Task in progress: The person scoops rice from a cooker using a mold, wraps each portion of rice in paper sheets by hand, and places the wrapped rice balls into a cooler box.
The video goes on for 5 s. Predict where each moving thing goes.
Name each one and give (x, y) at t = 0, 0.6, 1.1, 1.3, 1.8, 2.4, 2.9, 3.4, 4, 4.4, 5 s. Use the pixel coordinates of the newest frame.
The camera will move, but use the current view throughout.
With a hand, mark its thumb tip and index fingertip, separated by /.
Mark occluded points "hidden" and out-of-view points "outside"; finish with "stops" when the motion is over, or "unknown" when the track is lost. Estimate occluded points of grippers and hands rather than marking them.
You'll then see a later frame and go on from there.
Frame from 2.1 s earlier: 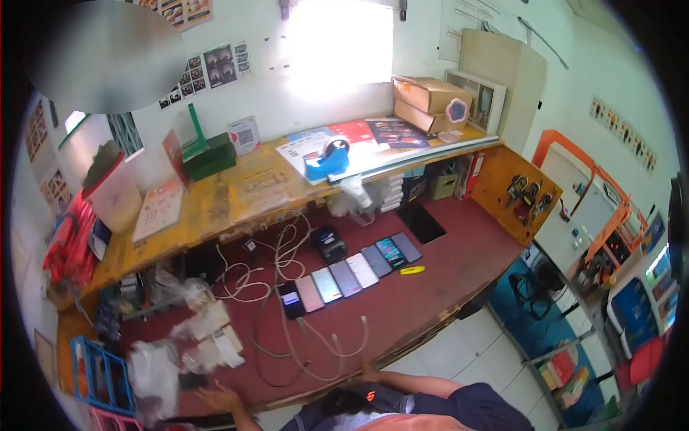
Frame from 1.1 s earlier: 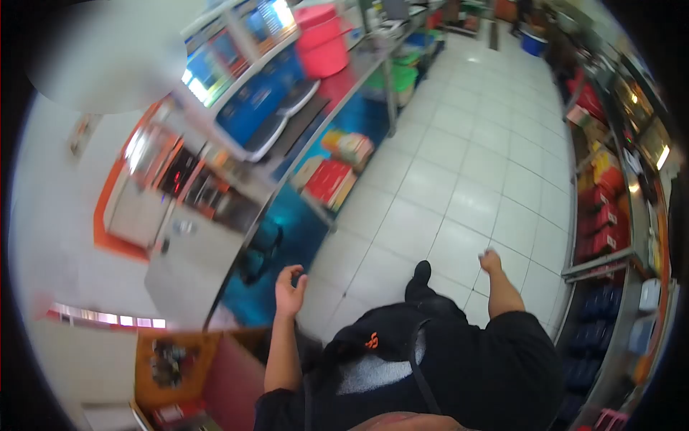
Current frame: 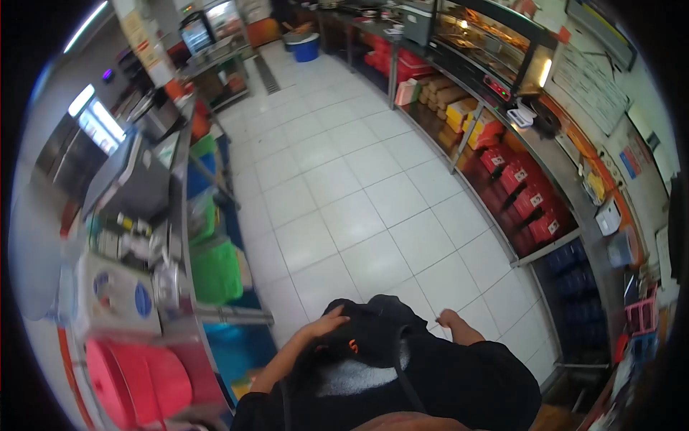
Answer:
grey and white cooler lid: (110, 172) (110, 172) (114, 176) (112, 188) (111, 192) (84, 194) (93, 242) (93, 245) (89, 196) stops
large steel rice cooker lid: (141, 106) (141, 106) (141, 106) (141, 106) (141, 106) (141, 106) (141, 106) (141, 106) (141, 106) (141, 106) (131, 94)
left hand: (345, 316)/(345, 308) (266, 166)/(278, 173) (141, 135)/(135, 131) (138, 137)/(129, 137) (134, 141)/(126, 145) (88, 138)/(83, 142) (62, 183)/(58, 199) (69, 197)/(68, 208) (103, 157)/(99, 159) (131, 136)/(126, 138) (142, 130)/(140, 130)
right hand: (433, 321)/(441, 317) (335, 147)/(337, 146) (300, 154)/(302, 154) (281, 134)/(283, 135) (149, 93)/(147, 89) (150, 96)/(148, 94) (150, 95)/(150, 91) (149, 95)/(149, 93) (154, 97)/(150, 94) (160, 99)/(151, 94) (123, 75)/(121, 70)

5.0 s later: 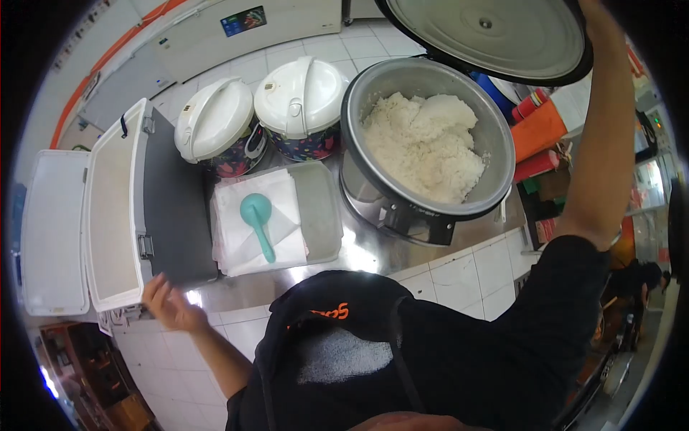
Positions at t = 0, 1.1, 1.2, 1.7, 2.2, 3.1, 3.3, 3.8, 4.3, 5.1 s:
large steel rice cooker lid: (486, 27) outside (463, 12) stops
teal rice mold scoop: (257, 217) (267, 169) (312, 117) (419, 101) (388, 160) (472, 107) (510, 109) (426, 220) (296, 214) (249, 229)
white wrapping paper sheet: (258, 222) (258, 222) (258, 222) (258, 222) (258, 222) (258, 222) (267, 225) (264, 228) (240, 231) (200, 238)
molded white rice portion: hidden hidden hidden hidden hidden (464, 105) (501, 94) (360, 227) (247, 220) hidden
left hand: (173, 287)/(167, 281) (287, 213)/(285, 207) (330, 178)/(334, 167) (368, 131)/(365, 111) (430, 130)/(391, 89) (245, 208)/(236, 205) (247, 239)/(235, 232) (266, 247)/(260, 227) (266, 259)/(266, 244) (269, 255)/(254, 233)

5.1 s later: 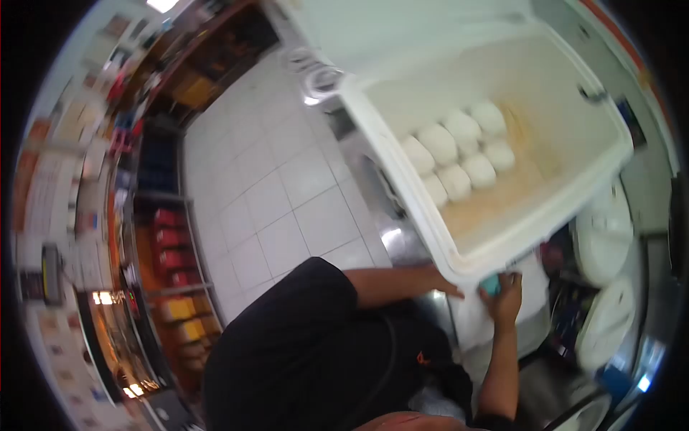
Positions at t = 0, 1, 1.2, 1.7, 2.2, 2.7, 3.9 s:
teal rice mold scoop: (491, 284) (529, 326) (538, 319) (501, 247) (494, 266) (505, 266) (522, 337)
white wrapping paper sheet: (517, 296) (517, 296) (517, 296) (517, 296) (517, 296) (517, 296) (501, 316)
left hand: (460, 299)/(479, 271) (456, 306)/(472, 286) (461, 287)/(474, 265) (466, 281)/(487, 236) unknown
right hand: (484, 289)/(502, 272) (528, 327)/(545, 329) (530, 325)/(549, 323) (492, 250)/(508, 239) (485, 276)/(497, 254) (493, 268)/(523, 266) (489, 323)/(491, 319)

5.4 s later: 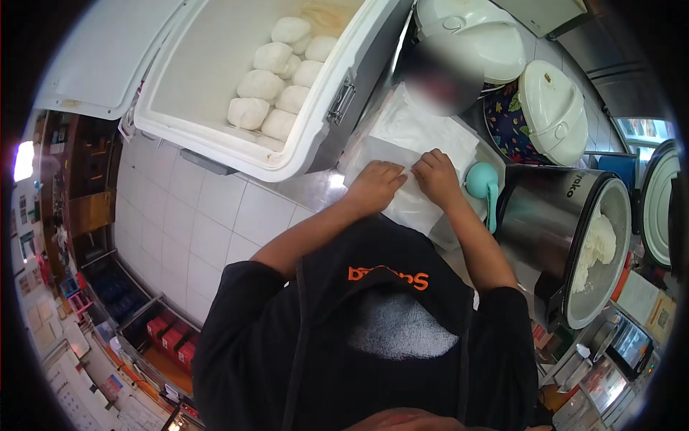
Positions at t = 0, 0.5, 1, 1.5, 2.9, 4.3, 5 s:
white wrapping paper sheet: (398, 172) (410, 173) (385, 180) (386, 189) (199, 412) (293, 127) (198, 83)
left hand: (394, 187)/(408, 173) (380, 173)/(379, 170) (392, 151)/(397, 140) (382, 174)/(379, 173) (302, 358)/(308, 389) (134, 159)/(150, 126) (135, 142)/(151, 117)
right hand: (414, 174)/(416, 173) (425, 185)/(426, 174) (421, 177)/(423, 178) (425, 171)/(424, 168) (412, 345)/(335, 298) (318, 141)/(327, 129) outside

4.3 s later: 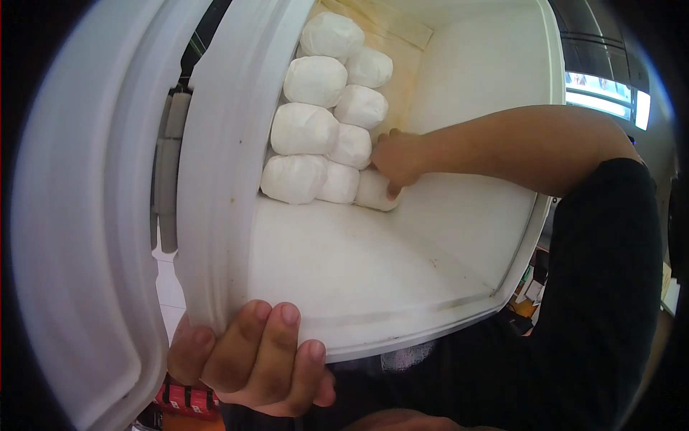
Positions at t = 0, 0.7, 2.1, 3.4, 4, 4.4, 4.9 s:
teal rice mold scoop: hidden hidden (563, 198) (541, 240) (583, 244) (505, 226) (438, 182)
white wrapping paper sheet: (377, 190) (446, 242) hidden hidden hidden hidden hidden
molded white rice portion: hidden hidden hidden (544, 248) (590, 253) (514, 229) hidden
left hand: (324, 406)/(310, 344) (331, 397)/(306, 333) (591, 256)/(592, 230) (585, 246)/(585, 215) (515, 189)/(518, 168) (420, 211)/(425, 169) (420, 209)/(420, 167)
right hand: (397, 198)/(387, 173) (501, 36)/(484, 11) (566, 208)/(570, 198) (549, 249)/(546, 239) (580, 255)/(575, 249) (510, 243)/(507, 236) (437, 197)/(443, 172)

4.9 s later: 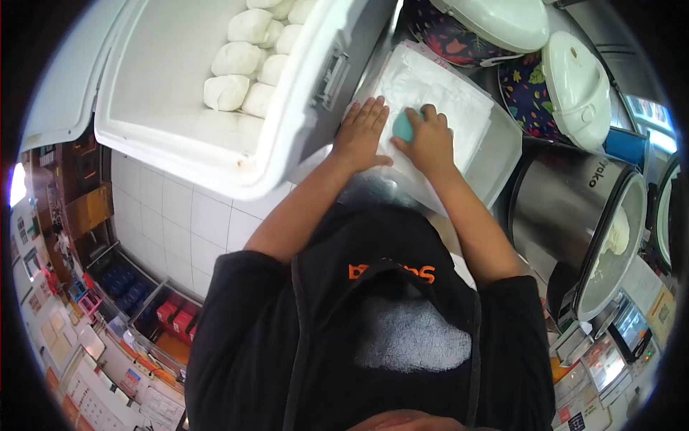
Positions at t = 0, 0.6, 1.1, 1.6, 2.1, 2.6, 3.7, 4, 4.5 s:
teal rice mold scoop: (406, 126) (416, 132) (429, 143) (488, 135) (489, 148) stops
white wrapping paper sheet: (431, 108) (431, 108) (431, 108) (431, 108) (427, 135) (414, 156) (420, 167) (414, 160) (411, 151)
molded white rice portion: hidden hidden hidden (447, 173) (447, 173) (447, 173) (435, 188) (428, 179) hidden
left hand: (389, 160)/(385, 108) (392, 160)/(385, 107) (395, 192)/(400, 173) (405, 187)/(409, 179) (368, 164)/(379, 156) (378, 142)/(374, 142) (415, 160)/(418, 155) (388, 174)/(387, 166) (400, 146)/(395, 130)
right hand: (404, 144)/(409, 112) (405, 142)/(427, 119) (432, 162)/(451, 141) (484, 145)/(506, 132) (447, 200)/(448, 195) (456, 170)/(460, 172) (431, 185)/(434, 178) (440, 161)/(445, 154) (433, 171)/(433, 169)

